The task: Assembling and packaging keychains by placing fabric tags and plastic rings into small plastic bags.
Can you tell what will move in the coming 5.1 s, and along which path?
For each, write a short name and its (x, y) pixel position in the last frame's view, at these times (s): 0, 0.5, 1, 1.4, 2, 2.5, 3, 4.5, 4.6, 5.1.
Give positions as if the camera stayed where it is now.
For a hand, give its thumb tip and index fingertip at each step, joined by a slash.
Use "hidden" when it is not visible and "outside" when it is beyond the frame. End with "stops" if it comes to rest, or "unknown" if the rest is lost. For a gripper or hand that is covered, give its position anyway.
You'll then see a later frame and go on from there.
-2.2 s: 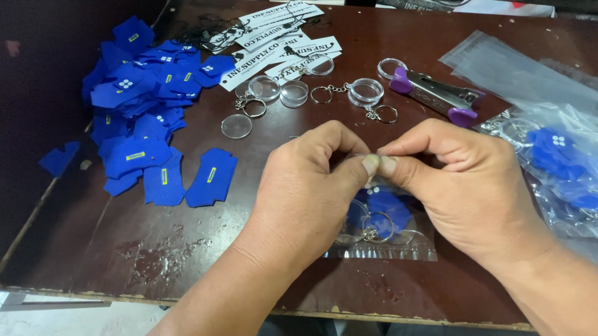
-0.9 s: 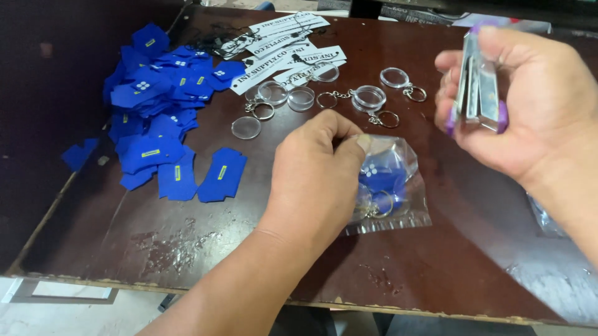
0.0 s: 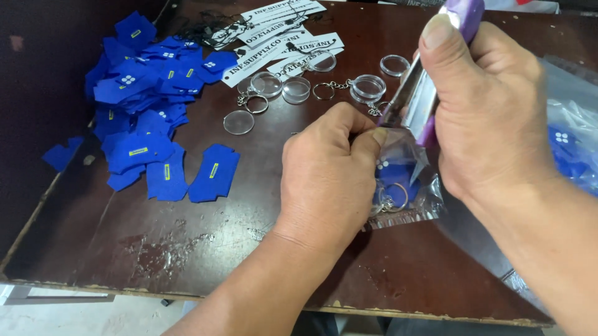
clear bag filled with blue tags and keychain: (402, 182) (386, 186) (390, 197) (394, 199) (431, 197) (435, 193) (411, 167) (509, 177) (500, 169) (499, 155)
purple and metal stapler: (430, 79) (406, 80) (403, 90) (409, 87) (460, 91) (439, 91) (440, 116) stops
left hand: (373, 132)/(373, 147) (374, 133)/(371, 150) (386, 149)/(378, 158) (390, 145)/(383, 156) (426, 158)/(404, 169) (393, 153)/(386, 170) (364, 123)/(361, 146) (380, 118)/(378, 136) (379, 118)/(378, 132) (377, 129)/(378, 135)
right hand: (433, 19)/(452, 77) (414, 26)/(395, 83) (414, 41)/(394, 102) (420, 37)/(397, 99) (483, 28)/(430, 98) (461, 23)/(418, 86) (517, 68)/(484, 75) (504, 135)/(498, 137) (507, 133)/(500, 135) (519, 132)/(513, 132)

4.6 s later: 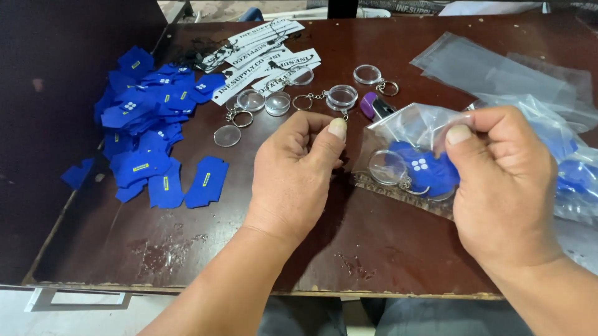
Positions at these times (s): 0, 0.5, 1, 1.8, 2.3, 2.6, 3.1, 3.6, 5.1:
clear bag filled with blue tags and keychain: (413, 161) (421, 155) (462, 164) (507, 175) stops
empty clear plastic bag: (488, 75) (488, 75) (488, 75) (464, 56) (476, 17) (471, 33) (460, 64) (471, 61) (452, 43)
left hand: (339, 125)/(343, 137) (340, 135)/(345, 140) (341, 138)/(348, 140) (346, 142)/(353, 140) (345, 145)/(352, 142) (345, 142)/(352, 142) (346, 143)/(353, 144) (345, 141)/(351, 142) (347, 147)/(352, 145)
right hand: (455, 131)/(450, 133) (467, 128)/(462, 129) unknown

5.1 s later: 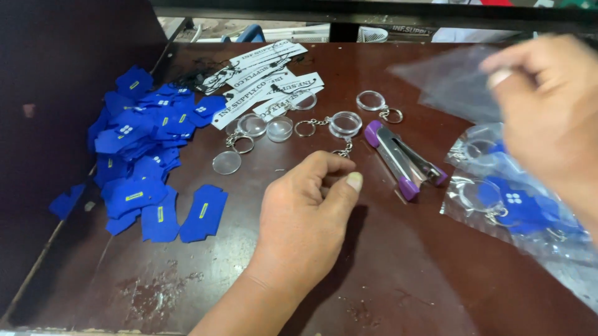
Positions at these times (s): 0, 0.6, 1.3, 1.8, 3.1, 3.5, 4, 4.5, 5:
empty clear plastic bag: (458, 77) (476, 97) (392, 200) (375, 199) (366, 246) (360, 265) (351, 258) (342, 251) (323, 219)
left hand: (351, 179)/(355, 175) (348, 182)/(354, 181) (332, 154)/(358, 162) (283, 144)/(326, 161) (329, 176)/(323, 154) (339, 191)/(323, 134) (338, 181)/(319, 140) (336, 176)/(332, 185) (283, 159)/(288, 174)
right hand: (505, 70)/(486, 65) (510, 114)/(504, 118) (425, 194)/(401, 186) (444, 199)/(413, 171) (401, 222)/(386, 216) (411, 176)/(424, 115) (361, 164)/(358, 167) (380, 158)/(369, 163) (382, 182)/(373, 161)

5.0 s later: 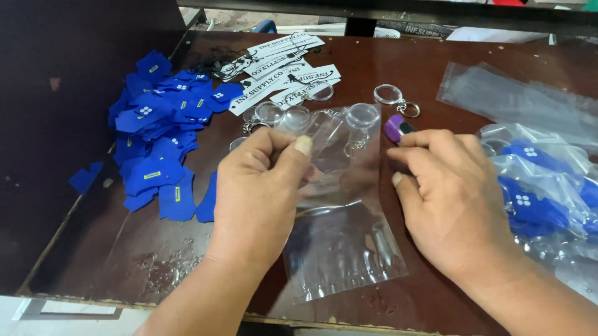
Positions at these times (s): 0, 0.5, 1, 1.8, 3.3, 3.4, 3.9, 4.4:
empty clear plastic bag: (341, 205) (338, 221) (341, 220) (338, 215) (335, 192) (335, 191) (345, 210) (349, 235)
clear round plastic keychain: (363, 115) (363, 115) (359, 115) (409, 93) (379, 148) (376, 151) (379, 158) (356, 183)
clear round plastic keychain: (363, 120) (363, 120) (358, 120) (371, 133) stops
left hand: (304, 144)/(309, 159) (314, 161)/(310, 183) (314, 160)/(311, 179) (312, 158)/(312, 178) (287, 139)/(290, 145) (289, 140)/(294, 147) (315, 156)/(318, 164) (319, 166)/(321, 177)
right hand: (400, 173)/(391, 152) (407, 174)/(404, 149) (370, 135)/(354, 109) (385, 131)/(406, 79) (384, 141)/(357, 133) (380, 137)/(351, 146) (367, 143)/(355, 155) (350, 157)/(349, 173)

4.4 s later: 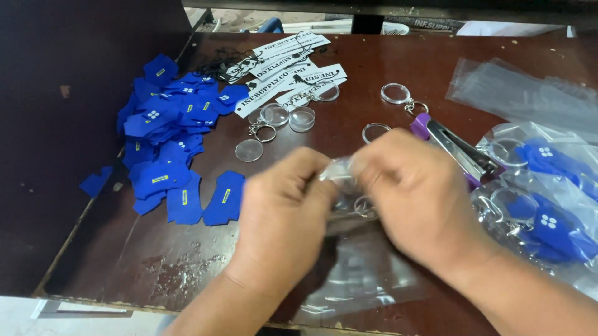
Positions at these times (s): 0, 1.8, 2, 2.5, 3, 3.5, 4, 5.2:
empty clear plastic bag: (355, 238) (375, 225) (373, 226) (366, 217) (379, 196) (360, 195) (356, 204) (359, 204)
clear round plastic keychain: (363, 185) (390, 162) (388, 164) (394, 153) (408, 146) (433, 125) (438, 127) (419, 126)
left hand: (324, 168)/(327, 179) (23, 35)/(39, 45) (133, 76)/(142, 85) (349, 141)/(338, 142) (340, 145)/(342, 161) (321, 142)/(330, 146) (319, 143)/(327, 154) (315, 149)/(328, 146)
right hand: (356, 159)/(355, 175) (387, 143)/(382, 155) (387, 140)/(382, 159) (388, 137)/(378, 146) (396, 131)/(388, 142) (410, 142)/(407, 106) (437, 119)/(435, 119) (430, 120)/(411, 102)

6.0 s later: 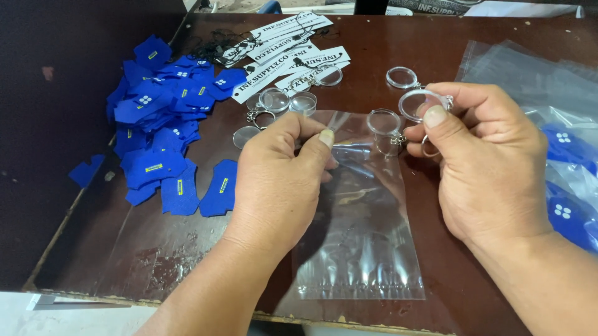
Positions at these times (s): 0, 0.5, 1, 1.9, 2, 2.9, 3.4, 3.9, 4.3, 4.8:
empty clear plastic bag: (357, 205) (368, 198) (355, 204) (357, 205) (359, 205) (353, 202) stops
clear round plastic keychain: (422, 105) (426, 106) (424, 106) (405, 93) (392, 77) (356, 102) (358, 92) (361, 105) (359, 101) (362, 88)
left hand: (323, 138)/(333, 151) (325, 136)/(329, 154) (324, 135)/(329, 150) (325, 136)/(334, 143) (325, 136)/(333, 147) (320, 131)/(327, 140) stops
right hand: (428, 106)/(430, 92) (437, 102)/(439, 96) (433, 105)/(436, 104) (411, 86)/(413, 79) (402, 70)/(400, 58) (366, 98)/(358, 90) (367, 85)/(361, 80) (369, 95)/(360, 92) (364, 90)/(354, 89) (374, 77)/(362, 69)

